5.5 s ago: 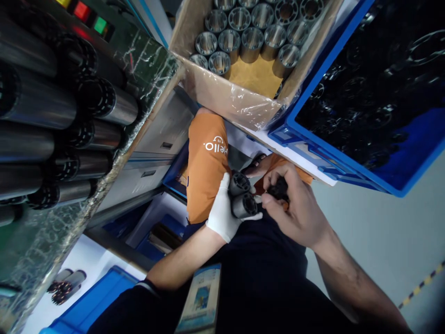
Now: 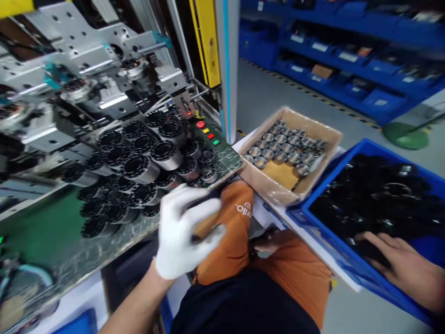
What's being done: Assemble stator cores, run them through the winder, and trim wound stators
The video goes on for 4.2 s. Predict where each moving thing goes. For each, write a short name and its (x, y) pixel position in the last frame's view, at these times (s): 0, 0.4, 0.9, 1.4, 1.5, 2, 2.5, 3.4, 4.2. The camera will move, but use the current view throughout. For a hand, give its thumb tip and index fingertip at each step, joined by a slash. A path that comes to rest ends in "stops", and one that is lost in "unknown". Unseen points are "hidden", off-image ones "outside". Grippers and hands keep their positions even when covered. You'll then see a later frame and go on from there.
pair of steel stator cores: hidden hidden (269, 155) (274, 223) (271, 233) (267, 246) (266, 248) (270, 246) (264, 238)
handful of black plastic end caps: hidden hidden (388, 254) (378, 249) (383, 250) (349, 285) (291, 261) (295, 267) (312, 283)
left hand: (215, 224)/(215, 207) (276, 161)/(272, 153) (275, 157)/(274, 152) (269, 203)/(282, 211) (266, 212)/(278, 219) (255, 220)/(272, 225) (259, 227)/(273, 230) (282, 252)/(280, 233) (250, 208)/(273, 220)
right hand: (360, 243)/(359, 242) (374, 248)/(369, 237) (378, 253)/(365, 234) (369, 250)/(362, 237) (371, 249)/(368, 238) (325, 272)/(346, 259) (274, 262)/(283, 235) (275, 266)/(288, 238) (296, 275)/(308, 262)

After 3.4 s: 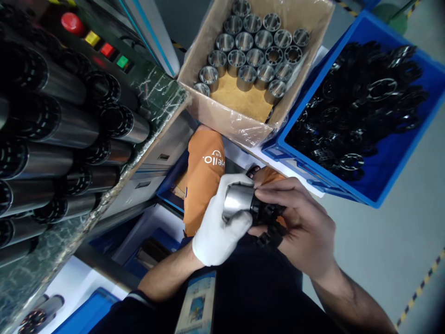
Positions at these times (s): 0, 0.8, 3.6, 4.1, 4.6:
pair of steel stator cores: (238, 204) (231, 196) (257, 211) (248, 210) (239, 208)
handful of black plastic end caps: (268, 221) (289, 232) (317, 224) (297, 245) (277, 238)
left hand: (252, 210)/(250, 183) (205, 164)/(240, 170) (243, 191)/(255, 182) unknown
right hand: (247, 222)/(257, 192) (270, 225)/(284, 211) (293, 207)/(295, 198) (266, 238)/(279, 208) (254, 230)/(265, 198)

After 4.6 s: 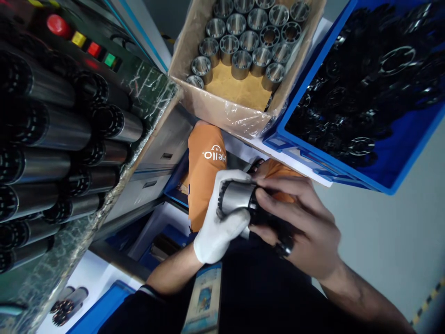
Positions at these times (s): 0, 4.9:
left hand: (245, 206)/(243, 180) (304, 183)/(294, 158)
right hand: (253, 222)/(258, 189) (278, 178)/(275, 161)

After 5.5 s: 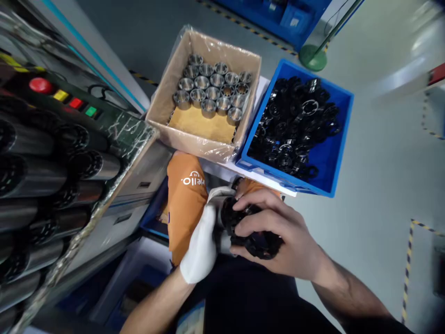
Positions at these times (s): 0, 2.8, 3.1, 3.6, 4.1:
pair of steel stator cores: (228, 225) (216, 214) (215, 208) (210, 215) (223, 222)
handful of black plastic end caps: (257, 234) (246, 231) (249, 222) (250, 226) (256, 220)
left hand: (204, 203)/(226, 194) (196, 185)/(222, 185) (194, 188)/(215, 186) (177, 190)/(213, 195) (213, 199)/(227, 201)
right hand: (231, 248)/(237, 234) (226, 242)/(223, 223) (229, 226)/(231, 207) (223, 234)/(228, 211) (242, 217)/(236, 206)

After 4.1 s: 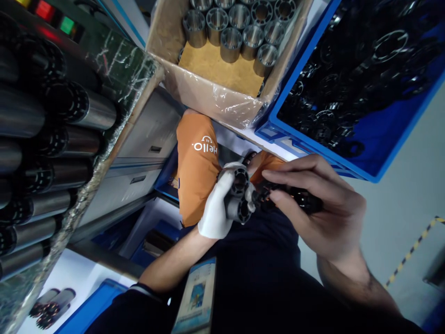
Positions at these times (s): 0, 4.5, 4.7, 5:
left hand: (230, 167)/(245, 171) (54, 282)/outside (189, 147)/(184, 122) (269, 34)/(260, 18)

